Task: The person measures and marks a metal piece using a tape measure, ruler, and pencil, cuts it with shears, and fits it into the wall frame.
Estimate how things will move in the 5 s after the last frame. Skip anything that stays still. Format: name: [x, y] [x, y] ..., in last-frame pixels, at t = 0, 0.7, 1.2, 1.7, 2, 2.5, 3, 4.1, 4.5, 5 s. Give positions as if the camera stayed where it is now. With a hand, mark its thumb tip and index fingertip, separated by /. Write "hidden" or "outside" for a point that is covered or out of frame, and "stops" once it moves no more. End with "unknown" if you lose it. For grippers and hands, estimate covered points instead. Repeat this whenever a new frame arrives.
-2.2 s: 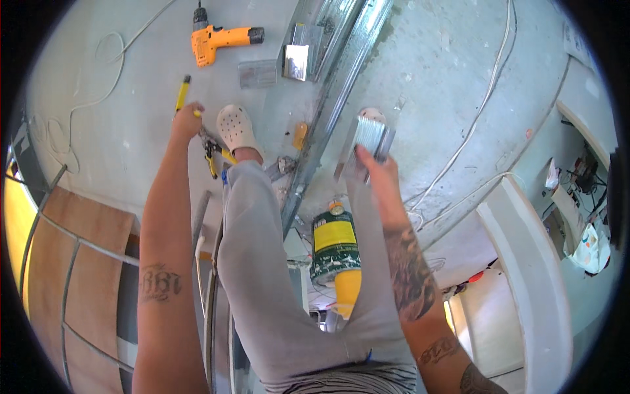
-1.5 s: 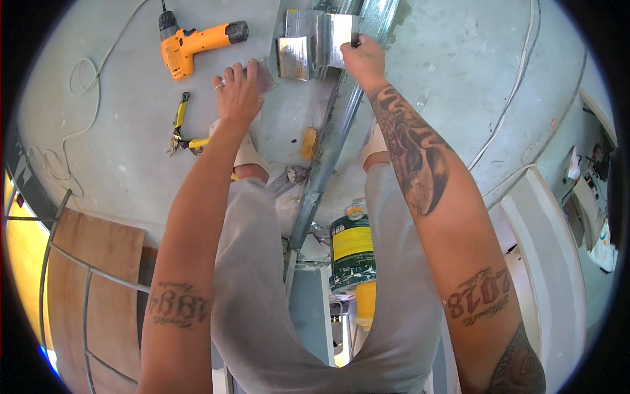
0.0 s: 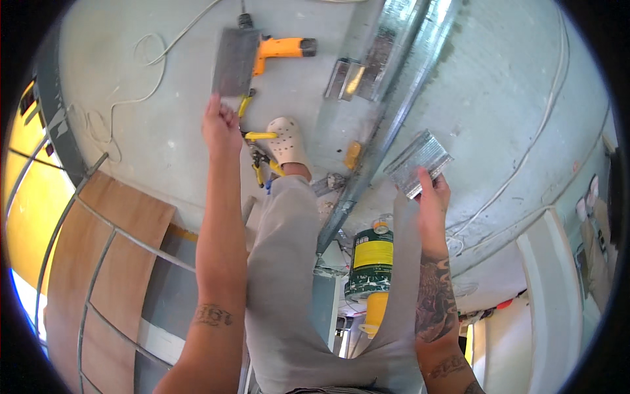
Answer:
yellow-handled tin snips: [245, 123] [229, 131] [202, 190] [297, 356] [308, 361] outside outside hidden hidden outside
ribbed metal channel piece: [419, 164] [392, 158] [457, 216] hidden hidden outside hidden hidden hidden hidden
short metal channel offcut: [236, 62] [203, 114] stops
left hand: [219, 91]/[222, 95] [256, 124]/[263, 134] [210, 216]/[224, 214] [307, 389]/[300, 365] [324, 381]/[320, 365] [362, 393]/outside outside unknown
right hand: [423, 166]/[421, 161] [400, 160]/[399, 154] [465, 257]/[461, 177] unknown

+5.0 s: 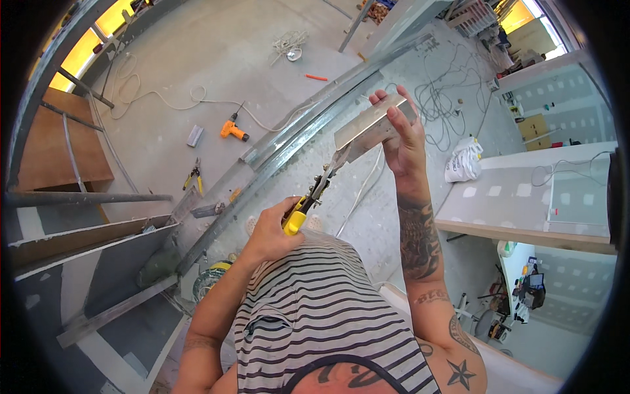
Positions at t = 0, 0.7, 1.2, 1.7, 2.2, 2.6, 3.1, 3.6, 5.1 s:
yellow-handled tin snips: [312, 195] [290, 202] [265, 222] [269, 196] [254, 172] [253, 166] [246, 158] [259, 156] [259, 161]
ribbed metal channel piece: [373, 129] [360, 141] [364, 211] [354, 169] [371, 164] [369, 165] [363, 146] [358, 143] [339, 149]
left hand: [298, 230]/[301, 200] [280, 221]/[277, 203] [238, 234]/[253, 200] [247, 223]/[251, 189] [216, 187]/[233, 140] [206, 175]/[237, 128] [202, 177]/[218, 140] [230, 184]/[231, 155] [234, 182]/[239, 149]
right hand: [390, 108]/[398, 88] [413, 129]/[384, 90] [381, 209]/[347, 196] [359, 189]/[347, 157] [376, 171]/[354, 151] [376, 170]/[347, 148] [372, 146]/[342, 122] [364, 136]/[350, 111] [333, 163]/[336, 111]

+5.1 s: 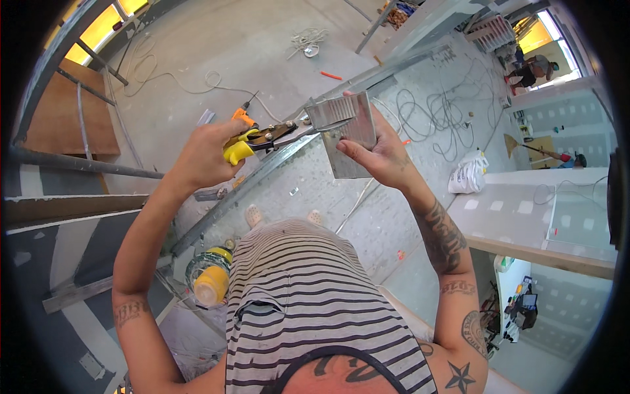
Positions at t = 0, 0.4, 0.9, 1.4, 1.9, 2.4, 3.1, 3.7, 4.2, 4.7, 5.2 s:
yellow-handled tin snips: [268, 138] [269, 142] [267, 156] [258, 147] [267, 150] [265, 161] [261, 150] [322, 160] [325, 220] [305, 209] [80, 108]
ribbed metal channel piece: [346, 133] [335, 142] [338, 132] [359, 140] [363, 144] [356, 145] [394, 140] [389, 152] [382, 186] [396, 183] [349, 177]
left hand: [241, 156]/[250, 125] [244, 158]/[252, 129] [247, 174]/[251, 147] [212, 159]/[242, 122] [221, 164]/[255, 129] [227, 178]/[248, 138] [228, 172]/[241, 133] [308, 192]/[299, 148] [314, 232]/[322, 233] [307, 211]/[307, 225] [87, 110]/[76, 109]
right hand: [339, 144]/[347, 97] [333, 152]/[340, 104] [343, 144]/[348, 109] [385, 147]/[372, 129] [392, 139]/[374, 125] [384, 140]/[362, 120] [398, 149]/[385, 122] [386, 155]/[379, 145] [395, 207]/[394, 193] [393, 178]/[387, 178] [353, 158]/[346, 163]

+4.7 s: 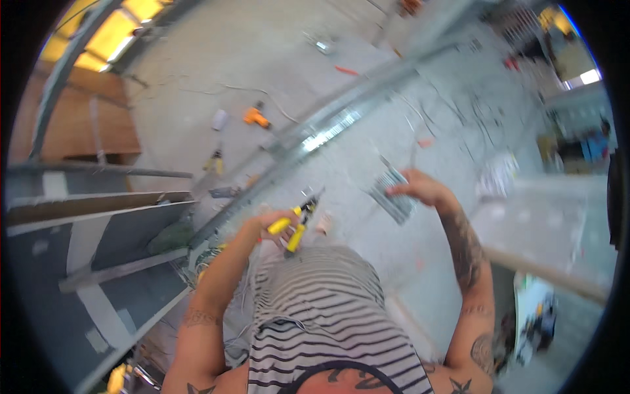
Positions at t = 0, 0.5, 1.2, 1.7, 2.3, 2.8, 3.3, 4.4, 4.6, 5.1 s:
yellow-handled tin snips: [301, 217] [83, 132] [63, 96] [56, 78] stops
ribbed metal channel piece: [392, 194] [342, 185] [232, 139] [111, 188] [80, 198] [73, 199] [68, 201] [59, 213] stops
left hand: [298, 220]/[300, 233] [87, 134]/[80, 133] [76, 114]/[77, 115] [130, 210]/[134, 197] [98, 205]/[98, 206] [83, 209]/[83, 208] [84, 221]/[84, 215] [104, 245]/[105, 243] [84, 238]/[84, 243] [71, 229]/[66, 240]
right hand: [385, 189]/[383, 188] [350, 165]/[342, 170] [235, 119]/[237, 127] [115, 185]/[122, 195] [106, 189]/[90, 182] [89, 177]/[94, 195] [79, 198]/[82, 199] [71, 219]/[74, 223] [69, 219]/[73, 223] [67, 216]/[69, 217]

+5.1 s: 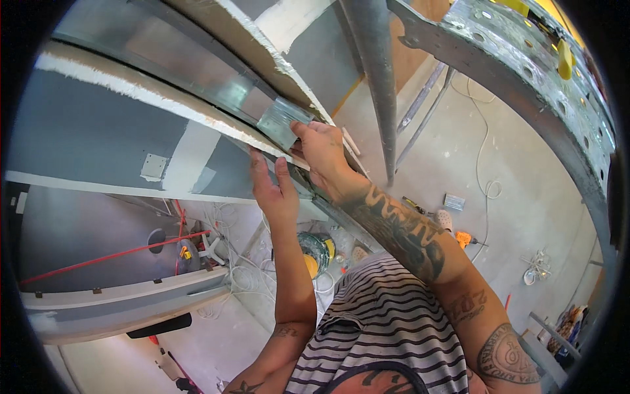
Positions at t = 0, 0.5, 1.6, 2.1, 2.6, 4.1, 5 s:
yellow-handled tin snips: [565, 57] [565, 57] [565, 57] [550, 34] [367, 182] [336, 185] [344, 178]
left hand: [280, 154]/[251, 139] [295, 162]/[249, 144] unknown
right hand: [294, 118]/[295, 129] [296, 108]/[299, 119] [447, 261]/[435, 264] [476, 212]/[477, 202] [419, 165]/[414, 155] [311, 114]/[312, 99] [310, 114]/[311, 99]

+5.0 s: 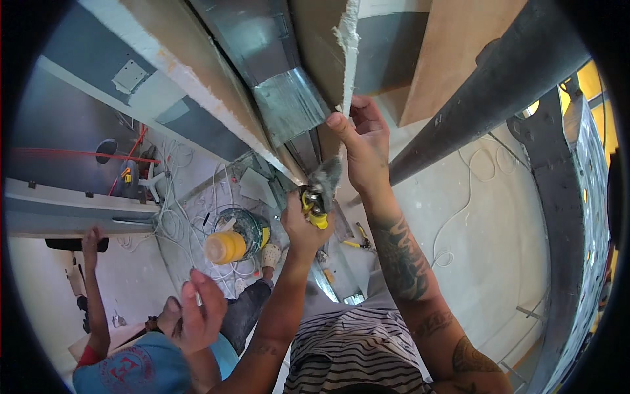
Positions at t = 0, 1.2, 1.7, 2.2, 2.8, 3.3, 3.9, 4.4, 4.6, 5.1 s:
yellow-handled tin snips: [318, 197] [335, 259] [271, 266] [255, 255] [249, 254] [246, 257] [247, 259] [242, 267] [247, 233] [384, 321]
ribbed metal channel piece: [290, 105] [290, 105] hidden hidden hidden hidden [289, 114] [395, 256] [428, 355] outside
left hand: [329, 198]/[307, 188] [325, 273]/[319, 253] [266, 278]/[264, 266] [254, 266]/[249, 256] [247, 267]/[243, 258] [244, 270]/[241, 265] [246, 272]/[243, 265] [243, 275]/[242, 269] [247, 252]/[249, 243] [343, 370]/[389, 351]
right hand: [325, 116]/[335, 96] [383, 163]/[385, 134] [359, 152]/[342, 147] [339, 130]/[329, 137] [348, 138]/[338, 146] [374, 171]/[356, 165] [315, 110]/[309, 130] [413, 245]/[416, 251] [449, 319]/[461, 317] outside/[388, 385]

